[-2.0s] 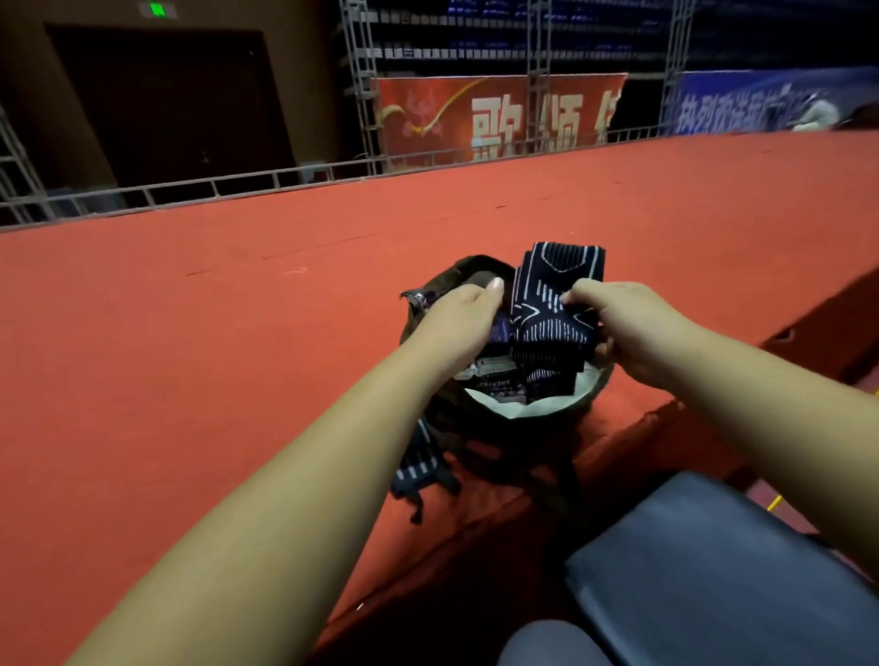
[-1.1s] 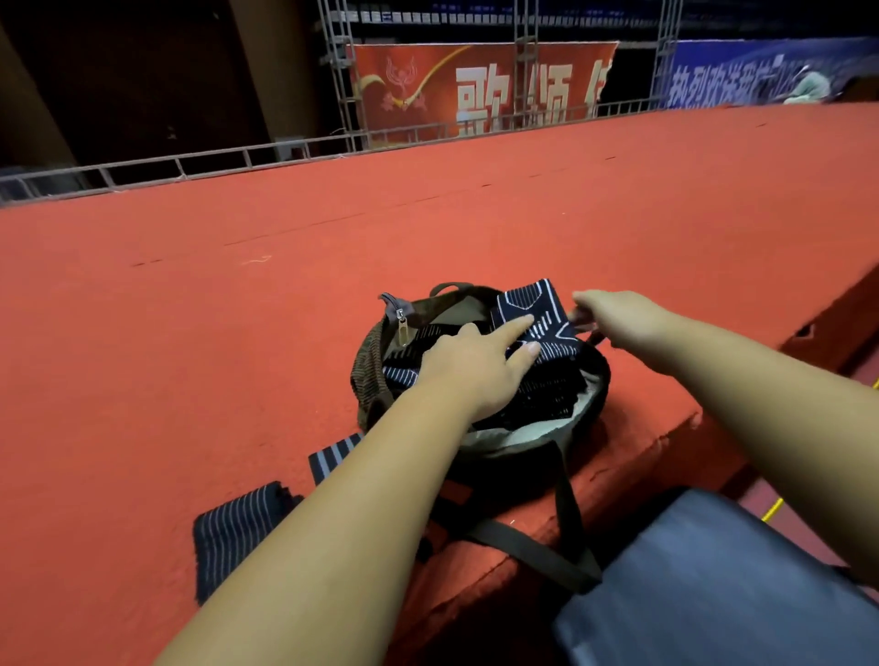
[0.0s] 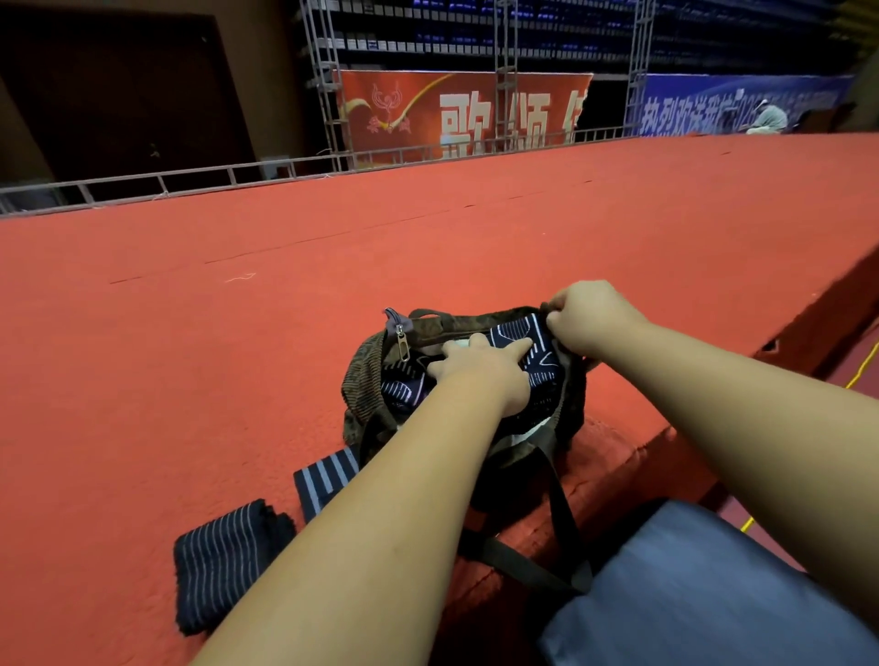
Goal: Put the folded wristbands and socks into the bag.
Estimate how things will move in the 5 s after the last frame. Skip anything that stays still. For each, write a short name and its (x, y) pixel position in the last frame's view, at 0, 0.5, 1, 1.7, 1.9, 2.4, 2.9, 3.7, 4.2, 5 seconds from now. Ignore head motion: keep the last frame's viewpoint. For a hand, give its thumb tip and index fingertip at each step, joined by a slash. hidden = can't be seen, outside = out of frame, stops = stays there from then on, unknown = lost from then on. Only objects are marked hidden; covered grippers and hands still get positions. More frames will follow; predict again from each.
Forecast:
leopard-print tote bag: (505, 423) (464, 390) (487, 435) (458, 435) (458, 435) (458, 435) (458, 435) (465, 418) (458, 405) (448, 426)
black pinstriped wristband: (222, 556) (222, 556) (222, 556) (230, 568) (224, 554) (206, 582) (296, 500) (445, 344) (390, 345) (396, 358)
left hand: (522, 374)/(527, 338) (517, 376)/(531, 342) (508, 389)/(488, 397) (208, 553)/(209, 520) (222, 579)/(221, 531) (210, 610)/(219, 556) (309, 500)/(314, 447) (366, 336)/(364, 345) (353, 302)/(357, 305) (299, 368)/(295, 360)
right hand: (560, 319)/(552, 330) (571, 279)/(563, 290) (562, 318)/(573, 285) (321, 520)/(319, 521) (283, 573)/(278, 583) (247, 607)/(273, 529) (312, 469)/(315, 455) (457, 334)/(457, 339) (400, 344)/(427, 368) (428, 377)/(418, 380)

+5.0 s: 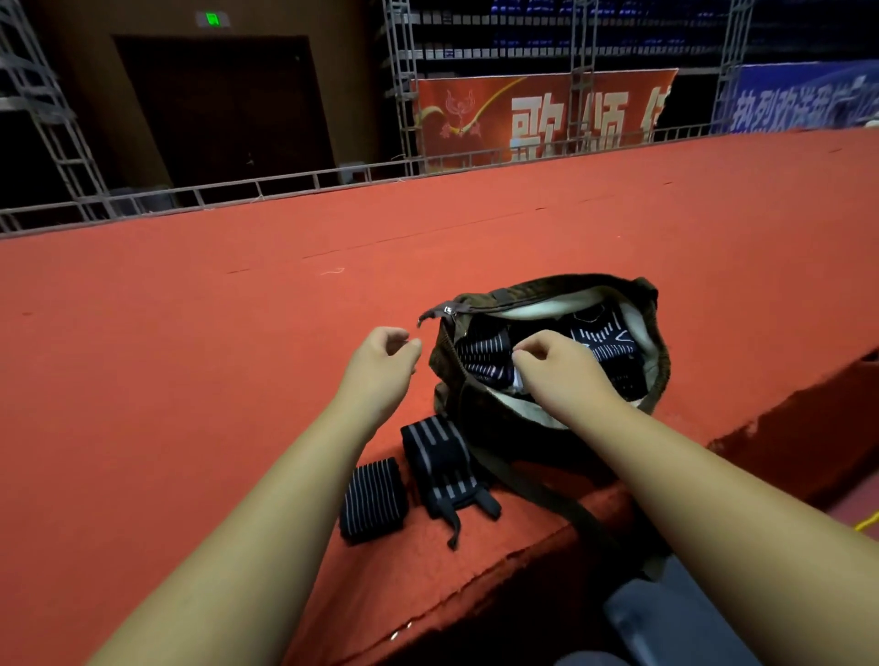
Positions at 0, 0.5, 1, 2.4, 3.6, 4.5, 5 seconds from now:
black pinstriped wristband: (374, 500) (376, 501) (393, 507) (536, 331) (547, 336) stops
black wrist wrap with wide gray stripes: (442, 467) (442, 467) (442, 467) (442, 467) (456, 475) (553, 313) (595, 317)
left hand: (417, 340)/(411, 334) (373, 493)/(369, 478) (395, 500)/(396, 473) (476, 271)/(497, 272) (447, 476)/(432, 456) (551, 308)/(529, 277) (551, 329)/(549, 305)
right hand: (523, 354)/(513, 356) (463, 507)/(452, 510) (428, 512)/(437, 501) (546, 334)/(571, 334) (517, 445)/(512, 444) (562, 332)/(558, 315) (604, 317)/(602, 328)

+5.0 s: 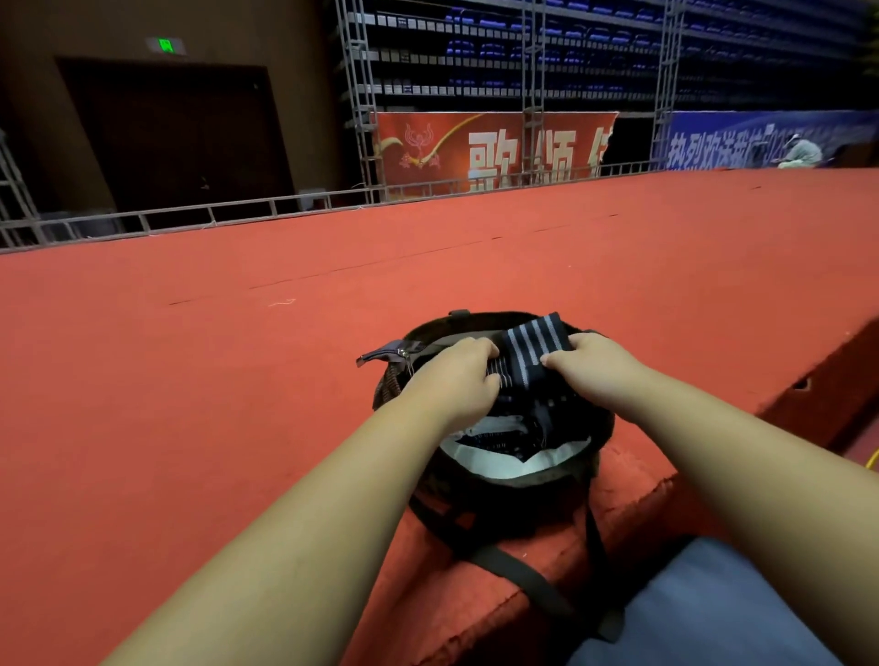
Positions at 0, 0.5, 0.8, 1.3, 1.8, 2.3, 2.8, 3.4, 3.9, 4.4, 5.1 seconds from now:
leopard-print tote bag: (497, 433) (505, 444) (514, 446) (504, 414) (505, 439) (506, 435) (486, 418) (485, 442) (481, 432) (489, 408) (499, 410)
black wrist wrap with wide gray stripes: (540, 357) (554, 363) (561, 367) (556, 367) (550, 375) (552, 363) (552, 363) (552, 363) hidden hidden hidden
left hand: (495, 372)/(493, 345) (551, 387)/(542, 360) (564, 396)/(550, 366) (550, 401)/(540, 380) (506, 400)/(516, 389) (421, 418)/(427, 416) (388, 323)/(391, 312) (396, 345)/(398, 341) (376, 318)/(379, 322) (328, 346)/(328, 358) (429, 356)/(410, 315)
right hand: (548, 357)/(547, 369) (601, 332)/(604, 342) (592, 352)/(600, 369) (630, 311)/(624, 316) (598, 360)/(572, 354) (571, 449)/(573, 435) (548, 366)/(545, 362) (407, 360)/(421, 382) (422, 326)/(425, 342) (646, 331)/(655, 328) (568, 353)/(586, 305)

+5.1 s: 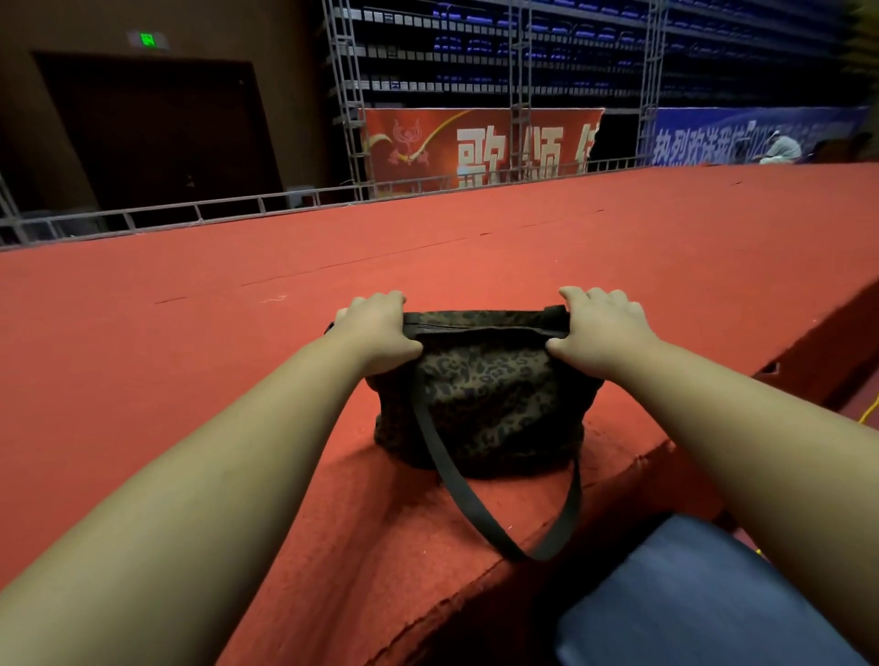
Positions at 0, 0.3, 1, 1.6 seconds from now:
leopard-print tote bag: (483, 391) (484, 396) (693, 463) outside
left hand: (418, 343)/(399, 306) (407, 334)/(403, 334) (589, 325)/(569, 319) (661, 622)/(673, 643)
right hand: (548, 339)/(565, 294) (559, 331)/(560, 320) (818, 299)/(806, 288) (836, 540)/(841, 533)

